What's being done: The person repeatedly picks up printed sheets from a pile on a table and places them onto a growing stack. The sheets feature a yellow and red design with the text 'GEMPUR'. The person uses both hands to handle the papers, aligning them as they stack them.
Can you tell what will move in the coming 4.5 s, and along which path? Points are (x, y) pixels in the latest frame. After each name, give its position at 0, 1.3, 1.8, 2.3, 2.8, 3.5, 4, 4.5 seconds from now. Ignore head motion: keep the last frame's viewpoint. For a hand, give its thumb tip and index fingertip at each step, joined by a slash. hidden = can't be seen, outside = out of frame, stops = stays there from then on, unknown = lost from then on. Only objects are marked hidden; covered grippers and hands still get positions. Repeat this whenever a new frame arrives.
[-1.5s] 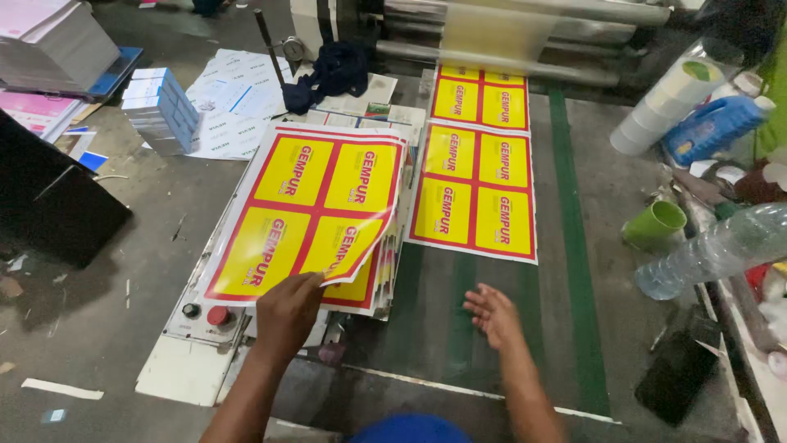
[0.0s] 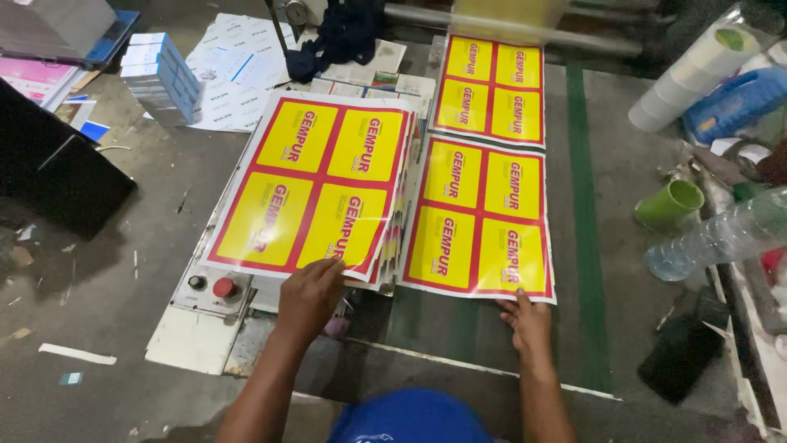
yellow and red GEMPUR sheet: (480, 219) (499, 110) (499, 110) (499, 110) (499, 110) (499, 110) (499, 110) hidden
yellow and red GEMPUR sheet: (314, 187) (465, 242) (487, 253) (484, 219) (503, 115) stops
yellow and red GEMPUR sheet: hidden (311, 180) (318, 181) (314, 183) (371, 225) (480, 250) (482, 260) (481, 224)
yellow and red GEMPUR sheet: hidden hidden hidden hidden (267, 177) (314, 184) stops
left hand: (339, 279)/(340, 264) (373, 278)/(370, 261) (355, 280)/(354, 260) (342, 266)/(337, 255) (440, 326)/(435, 308) (363, 293)/(347, 259) (345, 275)/(343, 266) (336, 273)/(335, 261)
right hand: (520, 290)/(519, 285) (530, 324)/(528, 318) (545, 337)/(543, 333) (530, 297)/(523, 294) (449, 317)/(436, 312) (541, 351)/(536, 346) (540, 361)/(537, 355) (531, 322)/(526, 315)

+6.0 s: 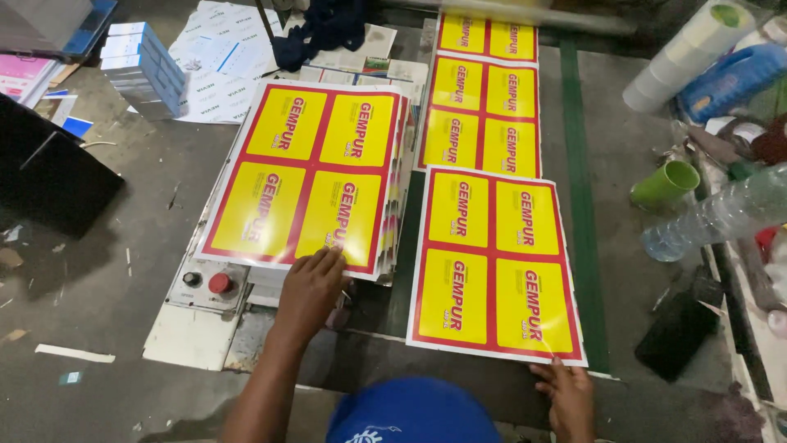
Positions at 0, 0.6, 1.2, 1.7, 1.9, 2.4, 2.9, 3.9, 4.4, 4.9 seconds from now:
yellow and red GEMPUR sheet: (496, 262) (468, 228) (474, 176) stops
yellow and red GEMPUR sheet: (306, 175) (297, 179) (304, 184) (375, 248) (418, 253) (489, 265) (474, 232) (472, 156) stops
yellow and red GEMPUR sheet: hidden hidden hidden (275, 177) (275, 177) (309, 178) (305, 183) (367, 259) (483, 261) (469, 251)
yellow and red GEMPUR sheet: hidden hidden hidden hidden hidden hidden hidden (271, 199) (313, 197) (315, 189)
left hand: (346, 278)/(341, 258) (338, 278)/(335, 268) (355, 271)/(352, 259) (446, 343)/(440, 319) (399, 299)/(396, 280) (341, 284)/(338, 270) (337, 280)/(336, 268) (435, 336)/(431, 309) (349, 306)/(348, 271) (340, 280)/(343, 265)
right hand: (555, 356)/(553, 352) (523, 312)/(520, 310) (493, 317)/(489, 307) (467, 314)/(459, 310) (503, 324)/(498, 319) (547, 357)/(544, 353) (515, 311)/(511, 306) (465, 315)/(458, 307) (542, 346)/(541, 339) (523, 346)/(522, 338)

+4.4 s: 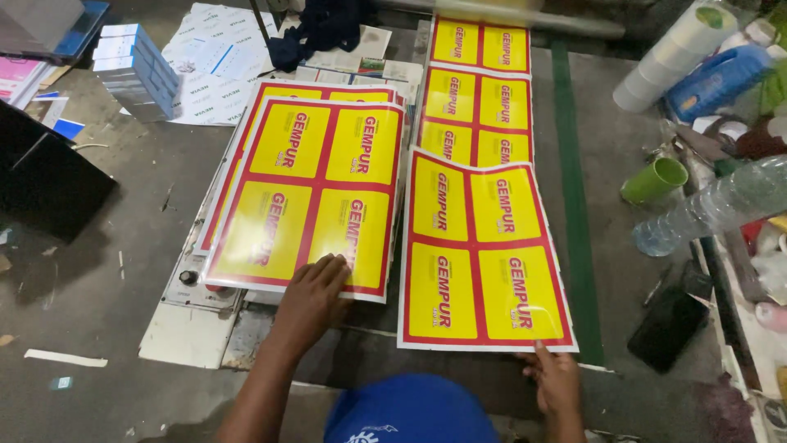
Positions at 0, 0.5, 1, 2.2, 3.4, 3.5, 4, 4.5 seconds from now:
yellow and red GEMPUR sheet: (482, 252) (471, 248) (460, 68) stops
yellow and red GEMPUR sheet: (310, 193) (313, 185) (306, 190) (474, 256) (508, 20) stops
yellow and red GEMPUR sheet: hidden hidden hidden (288, 188) (268, 197) (261, 200) (240, 197) (44, 298)
left hand: (346, 303)/(345, 268) (337, 276)/(340, 262) (332, 282)/(331, 265) (360, 294)/(345, 259) (330, 277)/(340, 253) (331, 272)/(337, 251) (298, 215)/(286, 212) (362, 316)/(368, 296)
right hand: (537, 341)/(536, 334) (518, 341)/(517, 334) (510, 314)/(506, 311) (534, 346)/(529, 341) (510, 315)/(509, 304) (506, 324)/(504, 315) (487, 335)/(483, 324) (396, 323)/(396, 302)

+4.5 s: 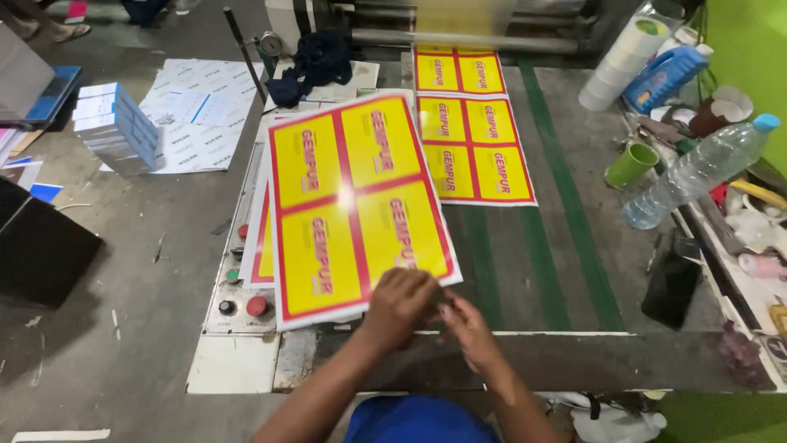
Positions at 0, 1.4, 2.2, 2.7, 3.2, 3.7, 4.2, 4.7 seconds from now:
yellow and red GEMPUR sheet: (357, 203) (532, 171) (623, 38) stops
yellow and red GEMPUR sheet: hidden (423, 144) (466, 146) (535, 167) (538, 200) (519, 176) (561, 33) (561, 33)
yellow and red GEMPUR sheet: hidden hidden (300, 166) (300, 166) (364, 172) (373, 172) (451, 179) (500, 197)
left hand: (429, 300)/(433, 279) (395, 269)/(394, 258) (455, 267)/(452, 255) (424, 273)/(419, 259) (391, 277)/(393, 261) (391, 271)/(389, 259) (466, 276)/(464, 268) (443, 273)/(441, 261)
right hand: (447, 313)/(441, 295) (545, 262)/(538, 262) (468, 286)/(456, 280) (536, 279)/(530, 281) (557, 295)/(551, 292) (534, 256)/(526, 255) (490, 288)/(477, 279) (526, 287)/(518, 283)

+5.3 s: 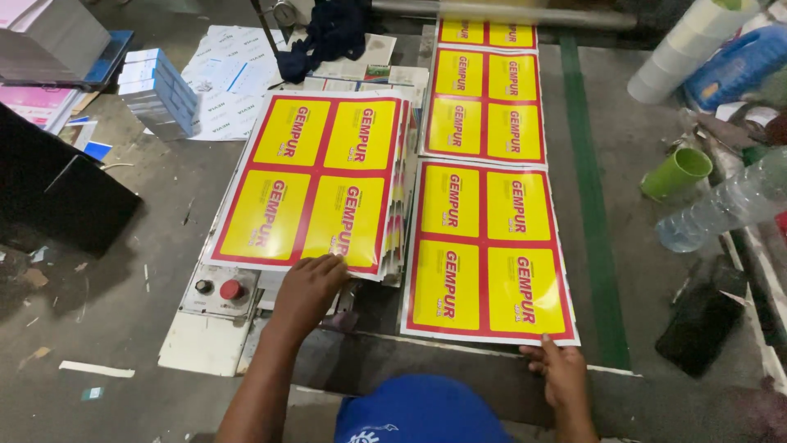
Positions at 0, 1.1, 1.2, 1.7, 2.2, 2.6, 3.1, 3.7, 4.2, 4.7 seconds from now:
yellow and red GEMPUR sheet: (488, 246) (484, 53) stops
yellow and red GEMPUR sheet: (311, 178) (375, 229) (385, 233) (476, 242) (493, 255) (482, 230) (485, 49) stops
yellow and red GEMPUR sheet: hidden (270, 177) (270, 177) (309, 177) (310, 176) (311, 177) (317, 188) (405, 226) (492, 253) (482, 243)
yellow and red GEMPUR sheet: hidden hidden hidden hidden hidden hidden hidden (290, 183) (311, 183) (313, 182)
left hand: (343, 281)/(343, 268) (446, 332)/(441, 317) (452, 336)/(448, 312) (361, 279)/(349, 253) (338, 266)/(338, 260) (337, 257)/(328, 254) (358, 274)/(354, 267) (437, 326)/(438, 304) (347, 288)/(345, 268) (342, 272)/(341, 263)
right hand: (546, 336)/(543, 330) (455, 315)/(444, 313) (462, 315)/(453, 310) (539, 332)/(533, 326) (544, 348)/(538, 344) (527, 316)/(521, 313) (505, 316)/(500, 305) (475, 307)/(470, 302) (549, 343)/(546, 336) (535, 333)/(532, 329)

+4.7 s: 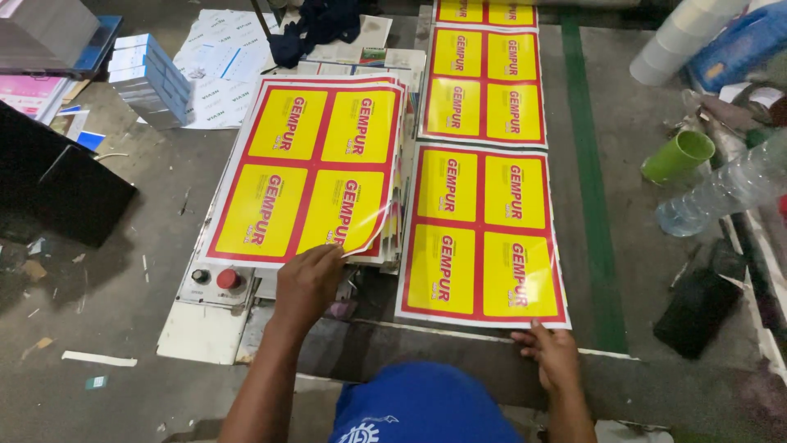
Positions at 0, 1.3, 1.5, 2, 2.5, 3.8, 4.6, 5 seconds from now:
yellow and red GEMPUR sheet: (482, 231) (488, 126) (488, 126) (488, 126) (488, 126) (488, 126) (488, 126) hidden
yellow and red GEMPUR sheet: (309, 171) (418, 235) (460, 236) (500, 250) (482, 215) (482, 108) stops
yellow and red GEMPUR sheet: hidden (290, 162) (304, 163) (310, 166) (308, 165) (482, 240) (479, 236) (483, 191)
left hand: (341, 262)/(339, 253) (380, 275)/(377, 260) (358, 273)/(343, 244) (343, 268)/(342, 256) (328, 241)/(325, 235) (362, 267)/(347, 244) (333, 257)/(332, 251) (330, 252)/(329, 244)
right hand: (536, 321)/(533, 317) (512, 302)/(508, 296) (542, 316)/(539, 313) (556, 344)/(555, 335) (533, 296)/(529, 291) (543, 326)/(538, 321) (533, 323)/(529, 319) (535, 313)/(531, 304)

